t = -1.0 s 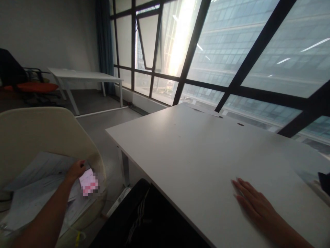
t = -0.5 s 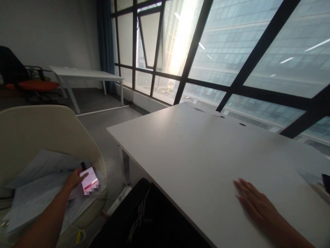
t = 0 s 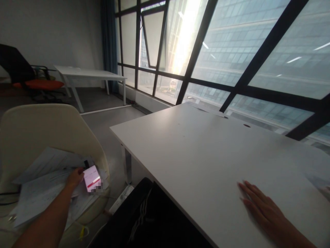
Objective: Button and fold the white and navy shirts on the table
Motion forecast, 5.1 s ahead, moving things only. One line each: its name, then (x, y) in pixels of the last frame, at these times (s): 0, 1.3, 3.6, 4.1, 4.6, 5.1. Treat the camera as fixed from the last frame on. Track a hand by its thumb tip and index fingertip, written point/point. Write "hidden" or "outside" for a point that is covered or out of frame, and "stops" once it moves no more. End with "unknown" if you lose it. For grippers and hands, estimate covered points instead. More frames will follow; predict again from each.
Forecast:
white button-up shirt: hidden outside (234, 166) (226, 162) (259, 225) (229, 206)
left hand: (95, 170)/(85, 175) (250, 158)/(242, 159) (225, 155)/(220, 152) (214, 139)/(215, 138) (241, 157)/(237, 163) (224, 149)/(210, 154)
right hand: (245, 202)/(237, 185) outside (222, 174)/(221, 175) (256, 173)/(253, 167) unknown

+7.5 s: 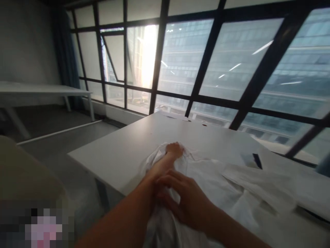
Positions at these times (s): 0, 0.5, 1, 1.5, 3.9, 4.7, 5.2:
white button-up shirt: (193, 186) (202, 186) (199, 183) (200, 183) (187, 186) (184, 186) (190, 199)
right hand: (164, 189)/(161, 187) (89, 246)/(95, 246) outside outside (209, 157)/(213, 151) unknown

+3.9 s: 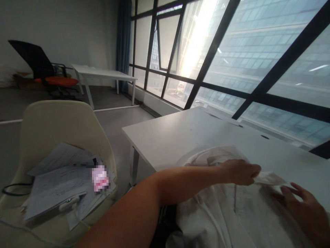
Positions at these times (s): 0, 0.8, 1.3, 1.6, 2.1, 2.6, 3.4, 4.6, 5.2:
white button-up shirt: (232, 203) (232, 203) (238, 222) (229, 218) (233, 218) (237, 215) (240, 217) (239, 215) (242, 217)
left hand: (251, 178)/(255, 178) (247, 171)/(253, 164) (233, 154)/(238, 152) (248, 161)/(244, 157) (246, 160)/(247, 157) (260, 182)/(276, 172) (269, 181)/(271, 183) (263, 180)/(266, 185) (273, 177)/(267, 175)

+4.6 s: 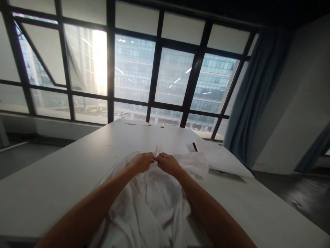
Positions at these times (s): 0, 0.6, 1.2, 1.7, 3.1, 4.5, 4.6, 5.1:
left hand: (152, 161)/(155, 162) (153, 156)/(153, 156) (157, 165)/(159, 168) (145, 153)/(141, 154) (152, 161)/(154, 163) (153, 163)/(151, 166) (153, 163)/(151, 166) (145, 153)/(144, 155)
right hand: (159, 162)/(156, 162) (156, 158)/(154, 158) (158, 156)/(156, 157) (159, 154)/(162, 156) (158, 163)/(157, 165) (155, 161)/(157, 163) (155, 161)/(157, 163) (166, 155)/(166, 158)

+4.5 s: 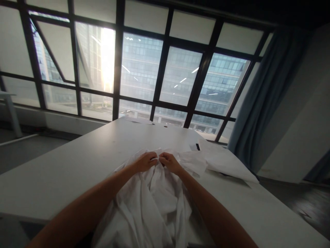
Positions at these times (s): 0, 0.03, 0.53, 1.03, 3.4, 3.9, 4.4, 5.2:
white button-up shirt: (151, 196) (151, 196) (153, 192) (154, 185) (111, 139) stops
white button-up shirt: (229, 163) (229, 163) (229, 163) (229, 163) (162, 157) (175, 163) (162, 186) (169, 191)
left hand: (157, 160)/(154, 163) (157, 160)/(154, 163) (149, 150)/(148, 152) (141, 170)/(137, 156) (152, 151)/(150, 149) (156, 173)/(164, 169) (159, 170)/(161, 166) (152, 151)/(152, 149)
right hand: (159, 159)/(160, 161) (159, 159)/(160, 161) (169, 153)/(169, 156) (173, 175)/(175, 164) (167, 165)/(165, 166) (189, 156)/(185, 156) (171, 169)/(171, 160) (174, 171)/(175, 173)

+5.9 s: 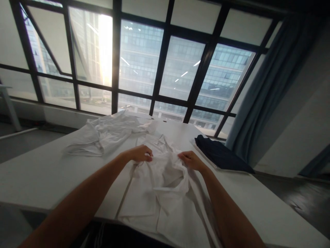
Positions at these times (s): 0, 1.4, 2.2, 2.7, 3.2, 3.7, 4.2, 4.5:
white button-up shirt: (164, 186) (157, 182) (163, 182) (161, 186) (158, 180) (159, 180) (159, 186) (160, 186)
left hand: (152, 161)/(151, 160) (86, 120)/(87, 114) (149, 163)/(150, 155) (145, 168)/(146, 162) (151, 161)/(149, 158) (156, 153)/(155, 156) (156, 155)/(154, 157) (159, 158)/(160, 160)
right hand: (178, 155)/(182, 163) (177, 163)/(174, 161) (197, 147)/(194, 147) (177, 158)/(176, 159) (153, 156)/(156, 157) (159, 153)/(159, 157) (160, 156)/(158, 158) (162, 157)/(159, 157)

